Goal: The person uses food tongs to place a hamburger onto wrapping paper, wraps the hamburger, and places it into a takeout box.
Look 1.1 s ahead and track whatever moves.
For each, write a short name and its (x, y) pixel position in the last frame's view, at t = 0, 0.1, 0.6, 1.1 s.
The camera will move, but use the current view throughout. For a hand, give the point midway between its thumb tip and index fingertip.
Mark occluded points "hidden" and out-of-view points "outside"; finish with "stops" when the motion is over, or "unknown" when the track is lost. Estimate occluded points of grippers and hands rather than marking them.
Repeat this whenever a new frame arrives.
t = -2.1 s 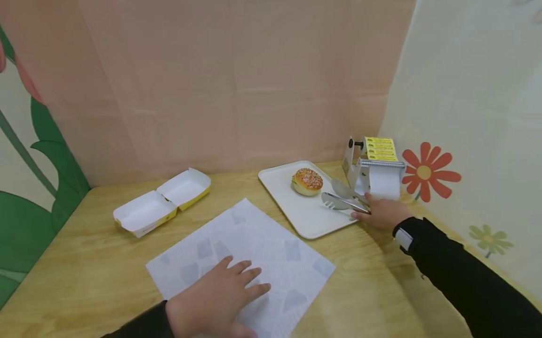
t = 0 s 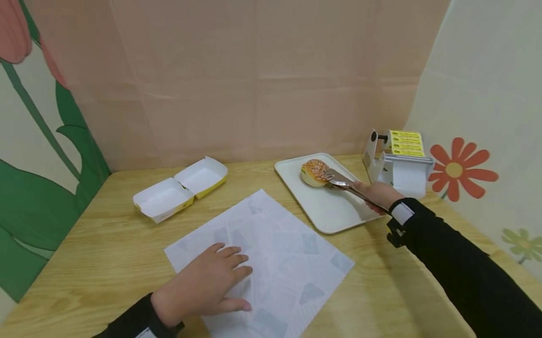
left hand: (266, 288) (264, 287) (260, 284) (255, 280)

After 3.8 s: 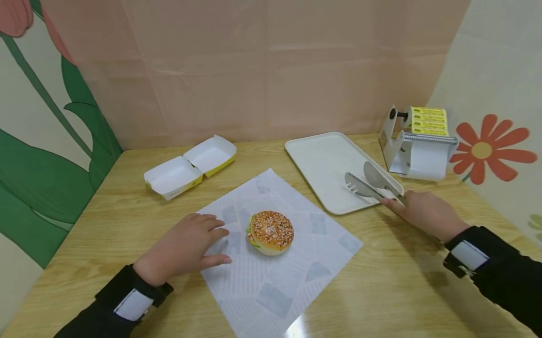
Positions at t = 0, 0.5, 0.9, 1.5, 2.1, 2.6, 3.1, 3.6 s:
left hand: (243, 246) (239, 246) (232, 238) (261, 179) (266, 182) (270, 181) (276, 171) (274, 173)
right hand: (409, 209) (385, 199) (351, 207) (299, 172) (287, 170) (285, 174) (281, 165) (282, 166)

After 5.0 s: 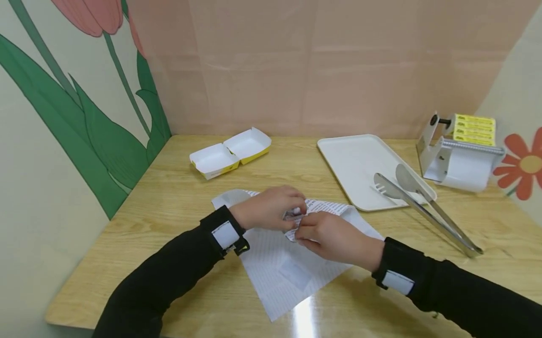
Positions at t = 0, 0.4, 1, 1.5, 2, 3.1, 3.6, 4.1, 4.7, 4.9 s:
right hand: (312, 241) (314, 245) (319, 264) (304, 299) (294, 310) unknown

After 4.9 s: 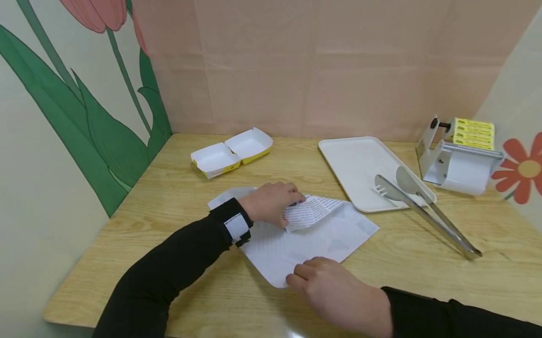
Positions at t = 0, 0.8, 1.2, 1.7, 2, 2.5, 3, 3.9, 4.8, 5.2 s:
printed white wrapping paper: (294, 237) (295, 234) (294, 225) (291, 229) stops
left hand: (311, 212) (312, 213) (313, 217) (312, 214) (314, 214) (313, 222) (297, 221) (303, 203) (297, 214) (298, 216)
right hand: (310, 284) (313, 272) (320, 236) (320, 208) (319, 216) (311, 223) (307, 222) (303, 220) stops

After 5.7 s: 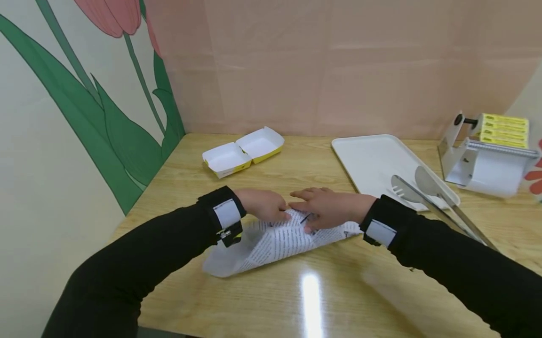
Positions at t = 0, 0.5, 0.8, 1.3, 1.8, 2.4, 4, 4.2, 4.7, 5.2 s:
printed white wrapping paper: (290, 232) (292, 234) (304, 231) (312, 234) (313, 234) (312, 234) (314, 234) (314, 235) (314, 234) (318, 228)
left hand: (301, 218) (296, 216) (307, 213) (312, 212) (311, 214) (315, 211) (321, 221) (322, 221) (323, 222) (327, 225)
right hand: (311, 217) (317, 219) (328, 213) (329, 214) (325, 219) (329, 219) unknown

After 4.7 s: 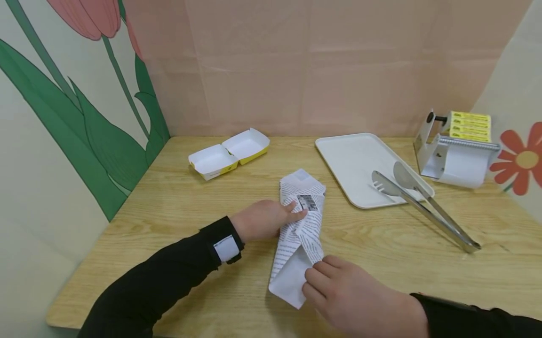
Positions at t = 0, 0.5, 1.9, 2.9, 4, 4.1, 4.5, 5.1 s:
printed white wrapping paper: (301, 229) (305, 222) (308, 214) stops
left hand: (309, 217) (313, 220) (311, 227) (310, 226) (298, 232) (299, 231) (303, 229) (302, 233)
right hand: (327, 292) (333, 235) (338, 245) (334, 233) (324, 226) (325, 226) stops

